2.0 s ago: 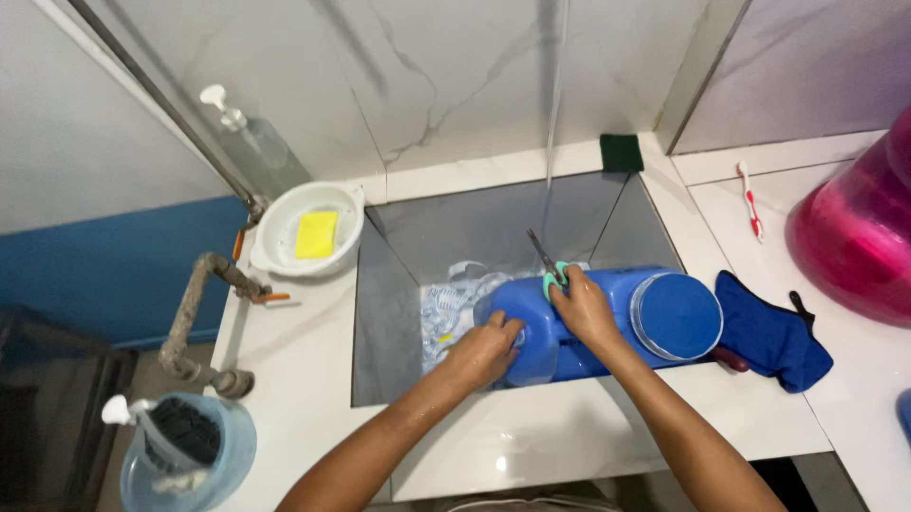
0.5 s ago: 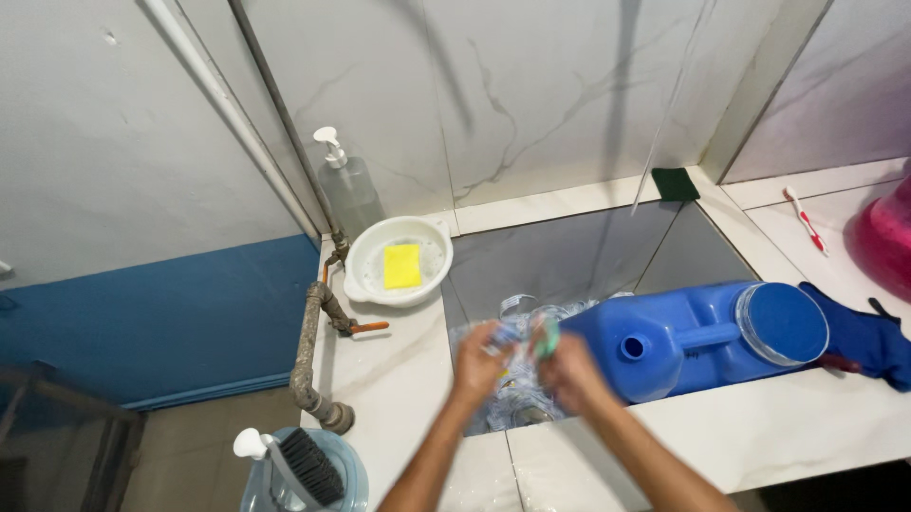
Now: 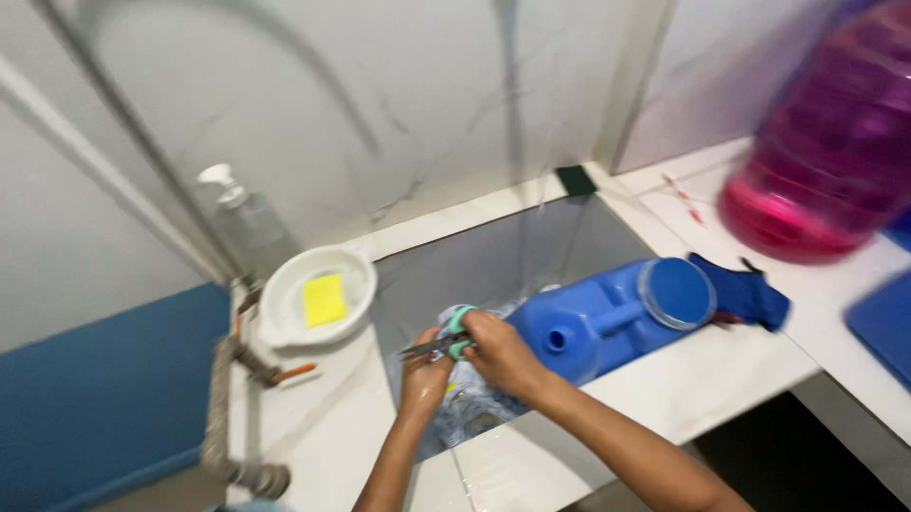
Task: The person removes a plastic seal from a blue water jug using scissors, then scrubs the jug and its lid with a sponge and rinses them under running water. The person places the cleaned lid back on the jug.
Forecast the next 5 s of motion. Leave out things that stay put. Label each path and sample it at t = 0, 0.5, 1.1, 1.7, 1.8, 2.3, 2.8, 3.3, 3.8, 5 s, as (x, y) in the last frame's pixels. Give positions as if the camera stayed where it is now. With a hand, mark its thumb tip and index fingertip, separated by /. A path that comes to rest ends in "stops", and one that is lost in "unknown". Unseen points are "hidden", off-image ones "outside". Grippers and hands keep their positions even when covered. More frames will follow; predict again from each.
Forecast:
blue water jug: (598, 324) (598, 324) (598, 324) (598, 324) (598, 324) (520, 365) (497, 382) (519, 364) (531, 363) (530, 358)
large round blue lid: (679, 292) (679, 292) (679, 292) (679, 292) (679, 292) (577, 335) (527, 355) (526, 356) (524, 358) (603, 278)
small blue cap: (455, 347) (472, 337) (471, 347) (339, 402) (342, 402) (354, 404) stops
green-handled scissors: (447, 338) (502, 302) (504, 268) (689, 226) (713, 246) (644, 293) (486, 307) (607, 266) (540, 280) (696, 268)
long printed plastic seal: (648, 302) (648, 302) (648, 302) (648, 302) (648, 302) (571, 298) (566, 349) (567, 348) (557, 378) (595, 246)
left hand: (456, 349)/(447, 330) (489, 349)/(475, 328) (465, 332)/(469, 339) (351, 392)/(326, 401) (376, 370)/(346, 373) (558, 307)/(549, 297) (585, 361)/(545, 323) (503, 349)/(488, 374) (509, 325)/(477, 334) (604, 259)/(595, 254)
right hand: (462, 348)/(467, 331) (487, 316)/(492, 304) (493, 283)/(497, 274) (669, 231)/(669, 236) (694, 248)/(688, 262) (601, 301)/(590, 290) (467, 311)/(473, 331) (582, 276)/(557, 282) (515, 293)/(500, 294) (660, 272)/(664, 307)

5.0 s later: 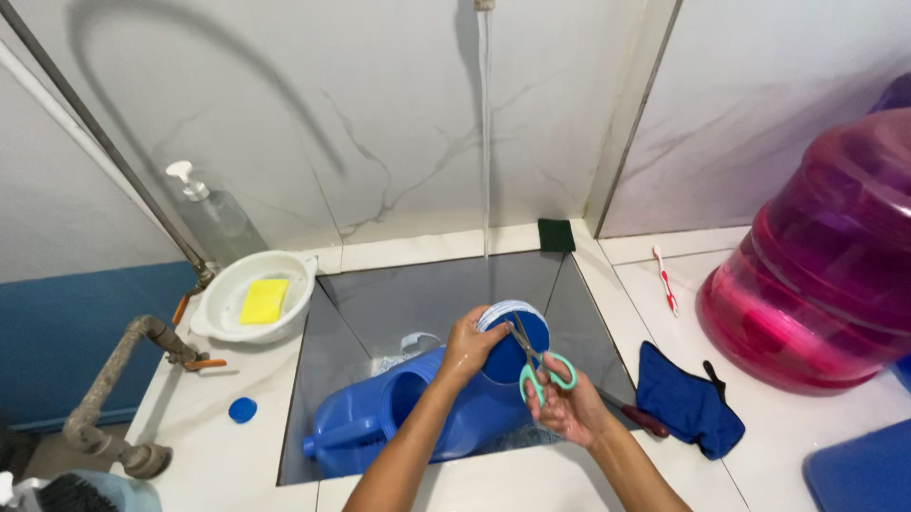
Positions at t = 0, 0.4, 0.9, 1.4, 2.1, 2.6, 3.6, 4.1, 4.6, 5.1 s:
large round blue lid: (512, 344) (508, 340) (514, 340) (437, 289) (400, 273) (496, 290) (330, 353) (377, 315) (370, 304) (335, 306)
green-handled scissors: (538, 364) (546, 326) (544, 284) (569, 287) (628, 285) (646, 309) stops
yellow and green sponge: (263, 302) (263, 302) (263, 302) (263, 302) (263, 302) (263, 302) (257, 279) (366, 277) (378, 266) (341, 315)
left hand: (509, 325)/(507, 317) (511, 330)/(499, 320) (514, 342)/(503, 331) (424, 303)/(418, 289) (381, 259)/(387, 260) (483, 261)/(491, 270) (314, 330)/(338, 325) (340, 303)/(369, 294) (324, 291)/(358, 290) (303, 289)/(353, 288)
right hand: (548, 354)/(538, 393) (535, 330)/(536, 339) (543, 299)/(548, 285) (574, 293)/(580, 290) (623, 298)/(639, 299) (498, 251)/(489, 253) (267, 288)/(264, 268) (375, 292)/(371, 269) (361, 265)/(377, 270) (353, 308)/(355, 295)

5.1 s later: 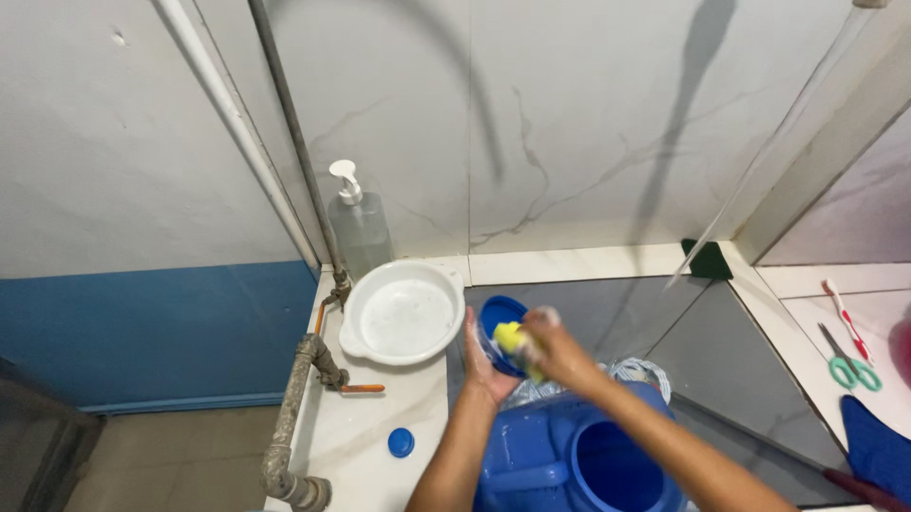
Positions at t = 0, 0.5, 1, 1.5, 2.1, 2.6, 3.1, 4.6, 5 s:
blue water jug: (569, 455) (569, 455) (569, 455) (604, 402) (616, 400) (578, 389) (580, 374) (535, 401) (585, 420)
large round blue lid: (503, 331) (501, 361) (396, 429) stops
yellow and green sponge: (515, 344) (539, 360) (411, 300) (675, 262) (637, 319) (613, 330) (612, 352) (577, 361) (642, 346)
left hand: (471, 311)/(520, 312) (514, 359)/(488, 329) (492, 431)/(462, 393) (605, 400)/(578, 387) (642, 387)/(602, 379) (580, 345)/(556, 362) (585, 335)/(558, 340) (494, 368)/(477, 385) (568, 384)/(554, 401)
right hand: (528, 338)/(525, 321) (541, 360)/(531, 354) (409, 336)/(391, 299) (652, 265)/(647, 262) (620, 322)/(605, 315) (595, 338)/(594, 331) (602, 394)/(584, 382) (560, 395)/(562, 359) (627, 354)/(613, 357)

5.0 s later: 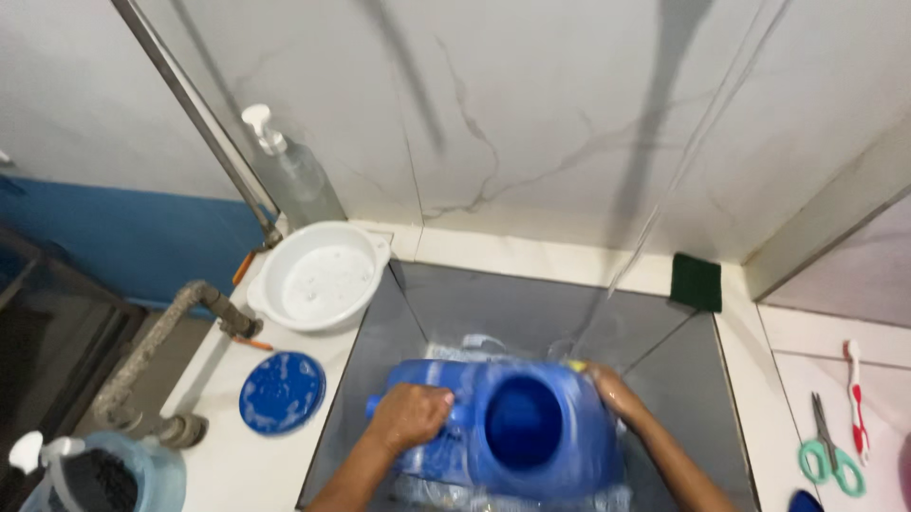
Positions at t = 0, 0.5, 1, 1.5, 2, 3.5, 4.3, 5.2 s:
blue water jug: (498, 430) (487, 404) (507, 419) (509, 418) (484, 410) (545, 414) (534, 420) (542, 418)
yellow and green sponge: (578, 367) (560, 379) (523, 306) (521, 334) (501, 342) (647, 338) hidden hidden
left hand: (450, 393)/(440, 405) (460, 323)/(447, 315) (502, 353)/(490, 324) (505, 417)/(506, 381) (452, 329)/(442, 318) (551, 376)/(527, 367) (501, 365)/(500, 355) (521, 371)/(518, 364)
right hand: (571, 370)/(563, 368) (546, 381)/(546, 362) (528, 297)/(533, 301) (548, 321)/(541, 319) (486, 374)/(500, 344) (641, 332)/(654, 316) (523, 391)/(540, 368) (527, 329)/(547, 338)

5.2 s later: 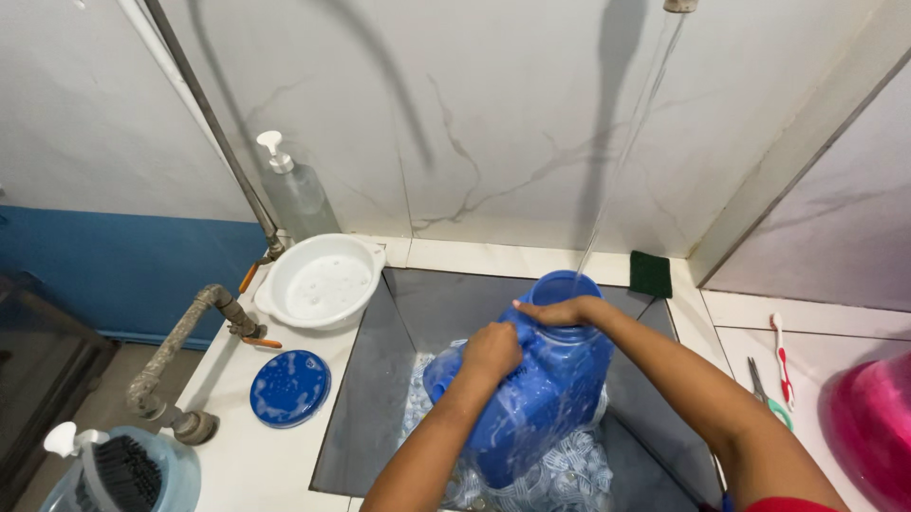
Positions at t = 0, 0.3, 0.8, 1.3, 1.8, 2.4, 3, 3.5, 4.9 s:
blue water jug: (530, 384) (538, 387) (525, 386) (501, 389) (463, 389) (479, 381) (509, 364) (512, 380) (538, 364)
yellow and green sponge: hidden (585, 340) (567, 316) (549, 293) (519, 324) (324, 281) stops
left hand: (510, 344)/(507, 341) (511, 341)/(510, 337) (501, 347)/(499, 343) (466, 360)/(462, 355) (414, 369)/(413, 366) (450, 354)/(439, 352) (502, 340)/(488, 324) (513, 355)/(499, 340) (554, 321)/(534, 308)
right hand: (513, 309)/(530, 321) (524, 320)/(535, 344) (536, 323)/(539, 310) (543, 314)/(546, 291) (528, 334)/(523, 326) (474, 257)/(468, 264) (580, 262)/(570, 269) (578, 247)/(564, 254) (667, 298)/(666, 293)

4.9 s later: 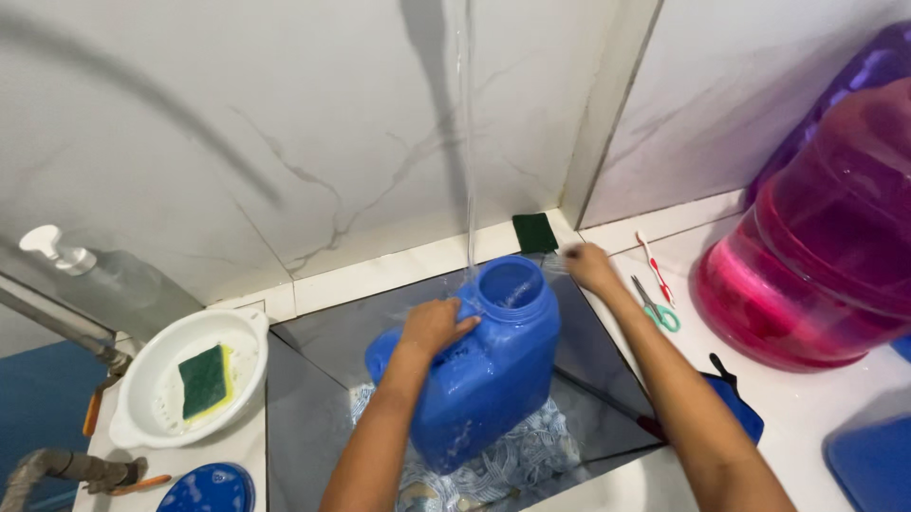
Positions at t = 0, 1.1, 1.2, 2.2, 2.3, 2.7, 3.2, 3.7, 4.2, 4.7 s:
blue water jug: (477, 370) (483, 364) (483, 362) (471, 365) (468, 368) (497, 353) (511, 362) (478, 381) (440, 385) (402, 381)
red and white toothbrush: (655, 267) (499, 319) (492, 311) (648, 296) stops
left hand: (476, 322)/(453, 315) (480, 330)/(469, 320) (481, 328)/(470, 318) (442, 327)/(429, 319) (443, 325)/(429, 314) (482, 297)/(474, 275) (500, 296)/(499, 277) (463, 321)/(453, 342) (327, 438)/(345, 432) (214, 470)/(260, 448)
right hand: (566, 257)/(564, 252) (542, 355)/(519, 321) (542, 361)/(519, 320) (599, 266)/(596, 255) (523, 263)/(521, 260) (472, 240)/(457, 255) (482, 259)/(476, 276) (488, 331)/(470, 286) (437, 323)/(420, 273) (446, 238)/(466, 206)

